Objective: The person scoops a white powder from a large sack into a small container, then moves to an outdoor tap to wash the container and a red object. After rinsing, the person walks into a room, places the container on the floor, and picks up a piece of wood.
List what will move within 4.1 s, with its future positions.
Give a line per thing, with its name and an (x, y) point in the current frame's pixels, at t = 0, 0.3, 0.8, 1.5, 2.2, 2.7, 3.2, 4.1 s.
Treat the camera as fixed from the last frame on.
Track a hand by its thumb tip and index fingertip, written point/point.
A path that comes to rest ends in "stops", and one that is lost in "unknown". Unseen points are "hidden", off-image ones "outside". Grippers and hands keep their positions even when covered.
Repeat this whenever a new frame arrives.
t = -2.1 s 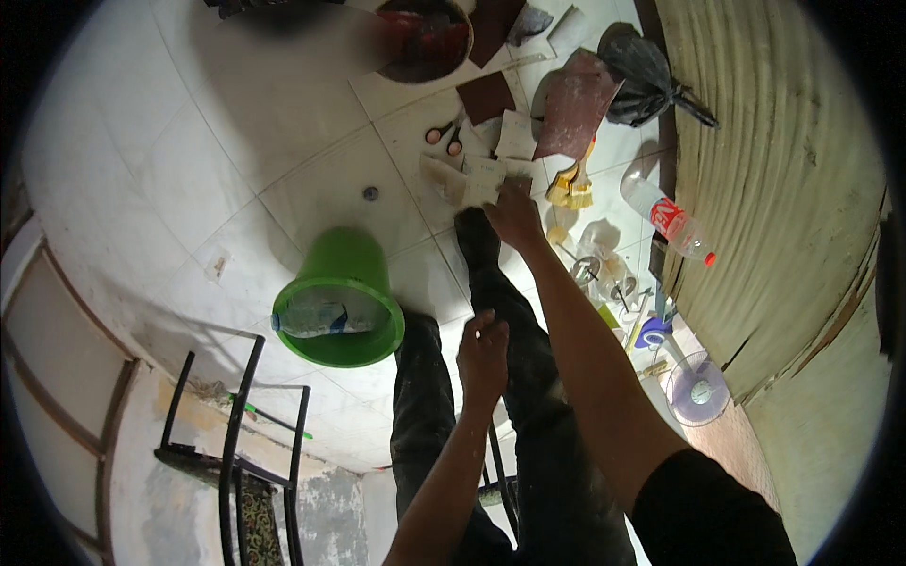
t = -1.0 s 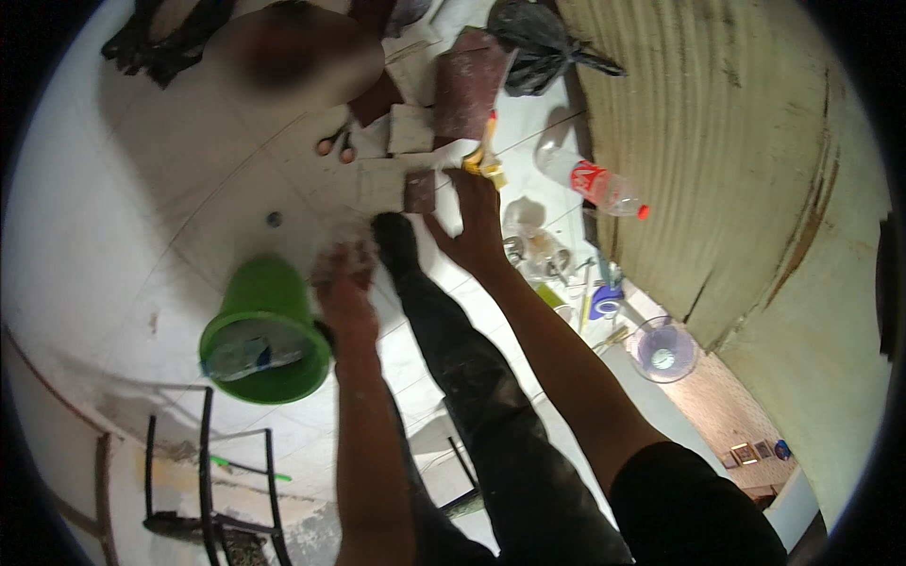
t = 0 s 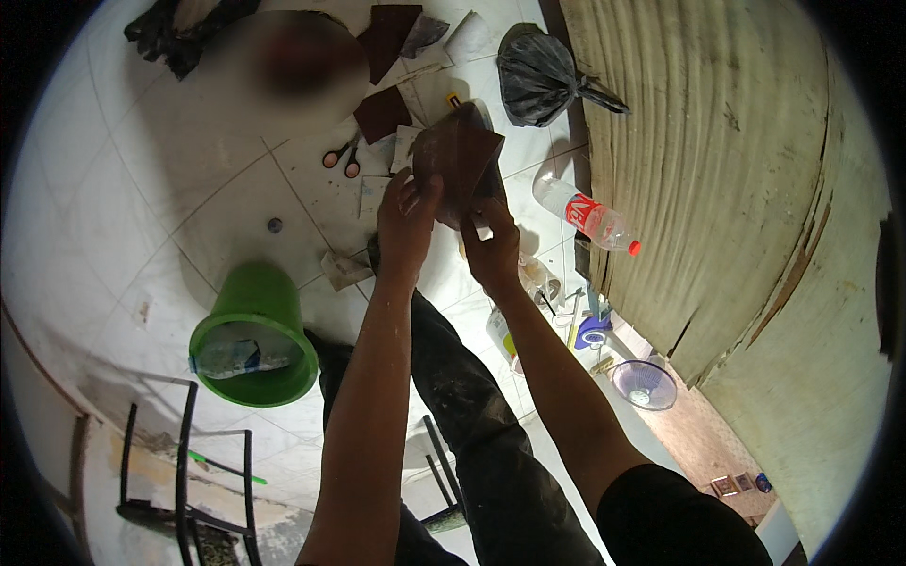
dark red sandpaper sheet: (456, 163) (445, 179) (464, 258) (285, 94) (328, 106) (316, 57) (397, 81) (484, 146)
scissors with orange and black handles: (344, 156) (344, 156) (344, 156) (344, 156) (369, 158) (384, 160) (461, 210) (536, 259)
left hand: (436, 183)/(410, 172) (424, 213)/(404, 203) (426, 273)/(417, 257) (258, 181)/(230, 123) (306, 120)/(279, 59) (317, 48)/(285, 1) (372, 128)/(372, 13) (435, 203)/(463, 64)
right hand: (465, 214)/(470, 203) (450, 244)/(474, 218) (481, 277)/(501, 265) (429, 268)/(434, 255) (349, 181)/(369, 159) (383, 177)/(394, 164) (448, 245)/(449, 203) (520, 306)/(510, 256)

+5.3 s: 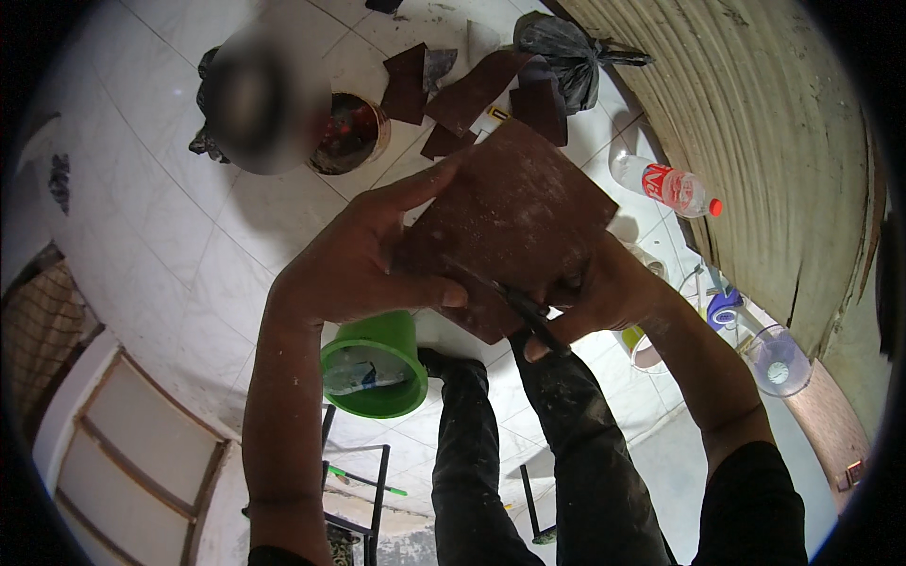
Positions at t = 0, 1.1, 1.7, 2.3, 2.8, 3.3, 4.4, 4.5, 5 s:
dark red sandpaper sheet: (512, 224) (536, 268) (551, 288) (426, 105) hidden hidden outside outside (293, 545)
scissors with orange and black handles: (524, 310) (534, 333) (519, 362) (515, 204) hidden hidden hidden hidden hidden
rectangular dark red sandpaper strip: hidden (452, 315) (461, 361) (414, 231) stops
left hand: (452, 297)/(457, 151) (471, 324)/(497, 223) (505, 281)/(506, 273) (384, 155)/(373, 140) (554, 384)/(551, 367) outside outside outside outside
right hand: (522, 332)/(510, 276) (522, 366)/(495, 285) (514, 373)/(499, 302) (520, 202)/(526, 199) (439, 157)/(442, 149) (314, 511)/(309, 503) outside outside/(203, 562) (255, 534)/(240, 518)

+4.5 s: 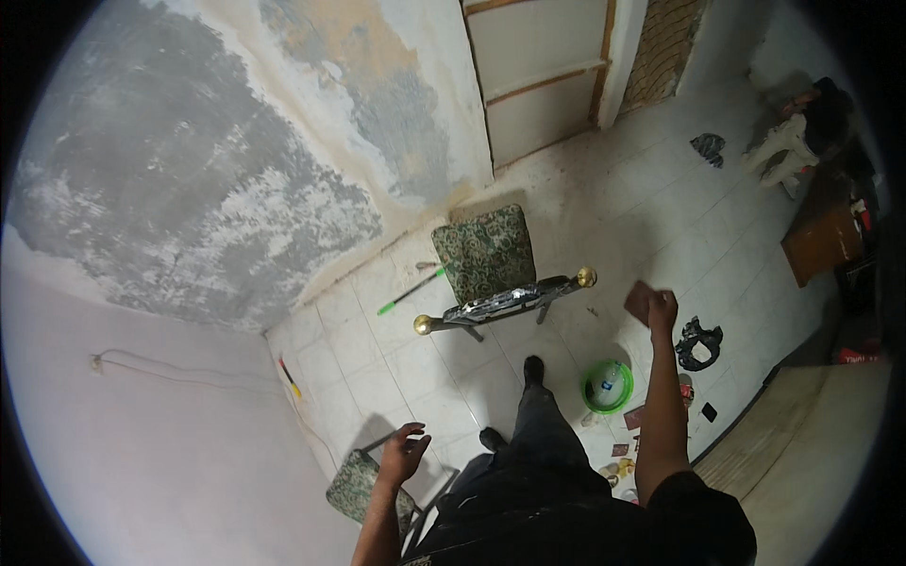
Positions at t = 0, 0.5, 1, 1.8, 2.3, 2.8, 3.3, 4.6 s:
dark red sandpaper sheet: (643, 301) (493, 327) stops
metal chair with green patterned seat: (490, 276) (490, 276) (497, 299) (498, 281) (513, 311) (509, 339) (505, 348) (505, 348)
left hand: (427, 442)/(419, 431) (445, 452)/(436, 447) (436, 369)/(407, 341) (490, 308)/(492, 287) (575, 333)/(566, 309) (570, 377)/(558, 348) (490, 500)/(476, 486) (367, 555)/(368, 554)
right hand: (647, 297)/(651, 297) (542, 255)/(552, 248) (578, 325)/(583, 318) (566, 297)/(576, 289) (577, 306)/(579, 291) (583, 343)/(591, 319) (570, 425)/(580, 392) (550, 426)/(553, 409)

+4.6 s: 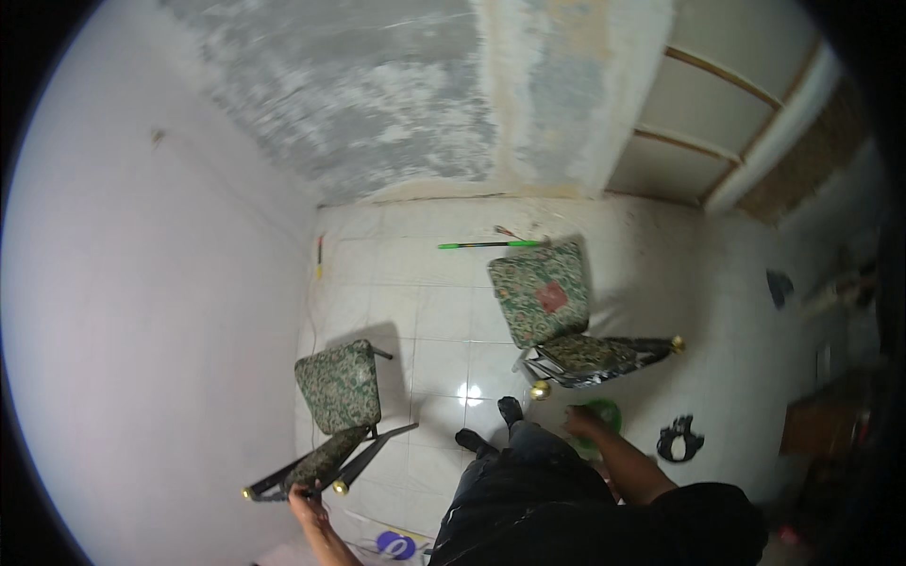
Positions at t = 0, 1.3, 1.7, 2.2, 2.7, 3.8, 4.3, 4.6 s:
metal chair with green patterned seat: (337, 413) (423, 347) (428, 350) (396, 390) (387, 399) (408, 406) (448, 394) (448, 394)
left hand: (292, 488)/(293, 487) (364, 418)/(382, 413) (357, 434)/(381, 428) (302, 500)/(333, 489) (257, 471)/(281, 467) (390, 488)/(390, 468) (495, 495)/(495, 473) (530, 518)/(532, 495)
right hand: (551, 430)/(559, 415) (619, 456)/(620, 457) (589, 414)/(596, 415) (582, 467)/(589, 467) (513, 536)/(523, 529) (533, 514)/(534, 521) (504, 565)/outside outside

